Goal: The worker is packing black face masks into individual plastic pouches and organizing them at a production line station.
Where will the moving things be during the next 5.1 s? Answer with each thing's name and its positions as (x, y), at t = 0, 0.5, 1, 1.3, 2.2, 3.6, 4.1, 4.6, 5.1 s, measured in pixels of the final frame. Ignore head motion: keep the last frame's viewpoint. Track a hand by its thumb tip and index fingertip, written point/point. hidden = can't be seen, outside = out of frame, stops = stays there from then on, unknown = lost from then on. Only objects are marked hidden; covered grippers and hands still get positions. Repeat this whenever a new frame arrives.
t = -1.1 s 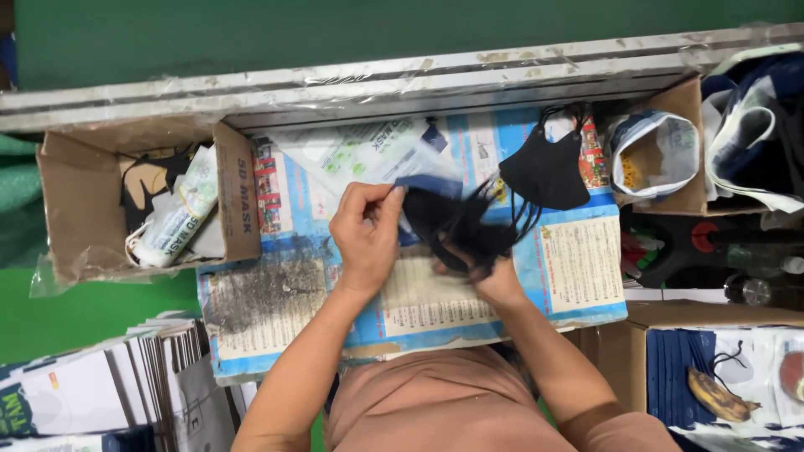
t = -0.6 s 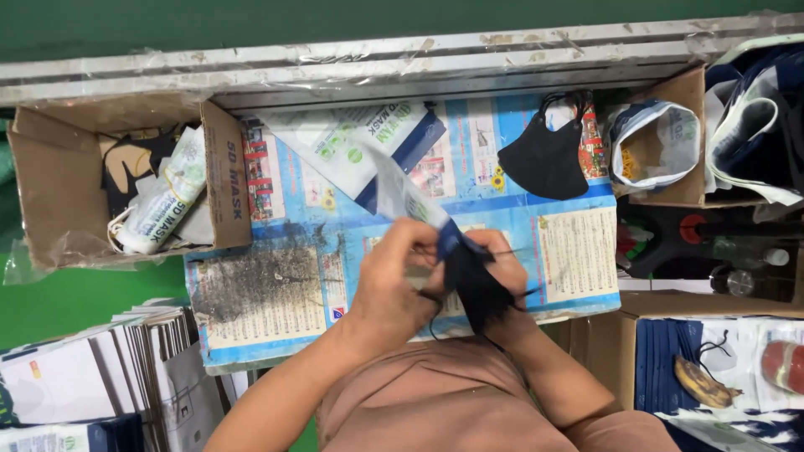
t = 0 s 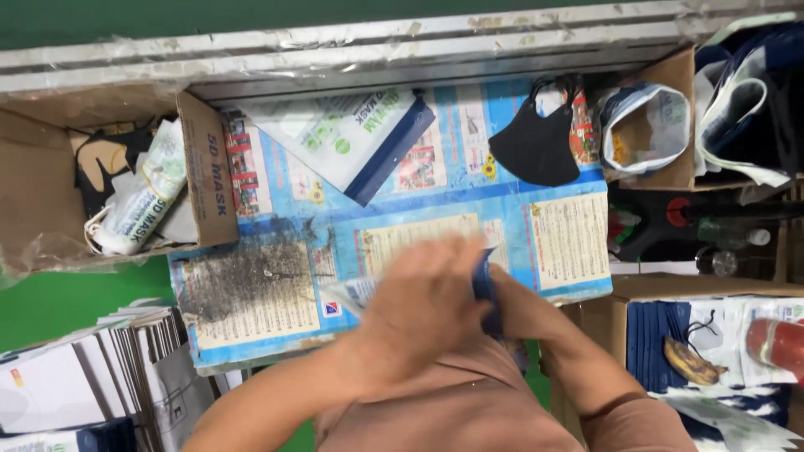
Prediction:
white and blue plastic mask pouch: (421, 295) (454, 300) (432, 285) (445, 278) (453, 269) (392, 308) (111, 94) outside outside
left hand: (485, 316)/(481, 252) (460, 289)/(461, 278) (458, 291)/(450, 286) (432, 260)/(423, 258) (432, 256)/(422, 254) (424, 302)/(426, 287) (138, 185)/(153, 165) (334, 231)/(329, 224) (336, 224)/(331, 218)
right hand: (467, 313)/(456, 273) (474, 290)/(468, 282) (476, 294)/(476, 288) (487, 285)/(489, 275) (526, 276)/(531, 279) (445, 291)/(442, 282) (490, 251)/(484, 225) (453, 1)/outside outside

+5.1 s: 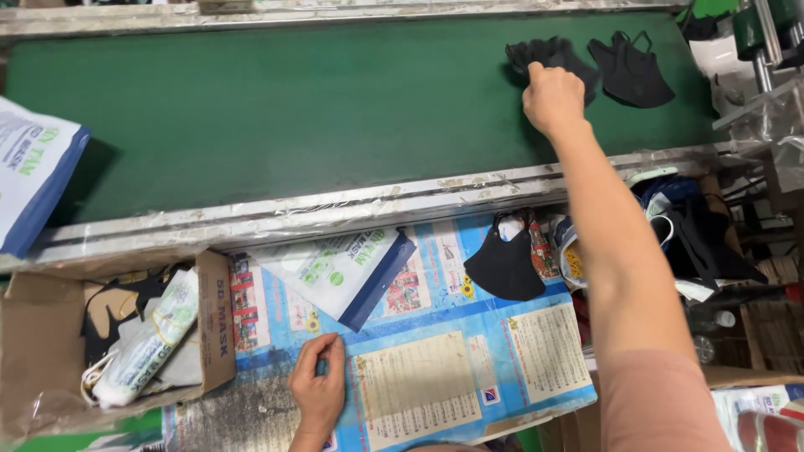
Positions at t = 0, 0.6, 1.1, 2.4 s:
bunch of black face masks: (550, 65) (389, 378) (417, 451) (462, 323)
left hand: (338, 341)/(334, 335) (387, 387)/(375, 337) (297, 366)/(386, 378) (387, 314)/(388, 294)
right hand: (530, 88)/(532, 76) (410, 391)/(411, 326) (446, 444)/(429, 397) (439, 337)/(433, 324)

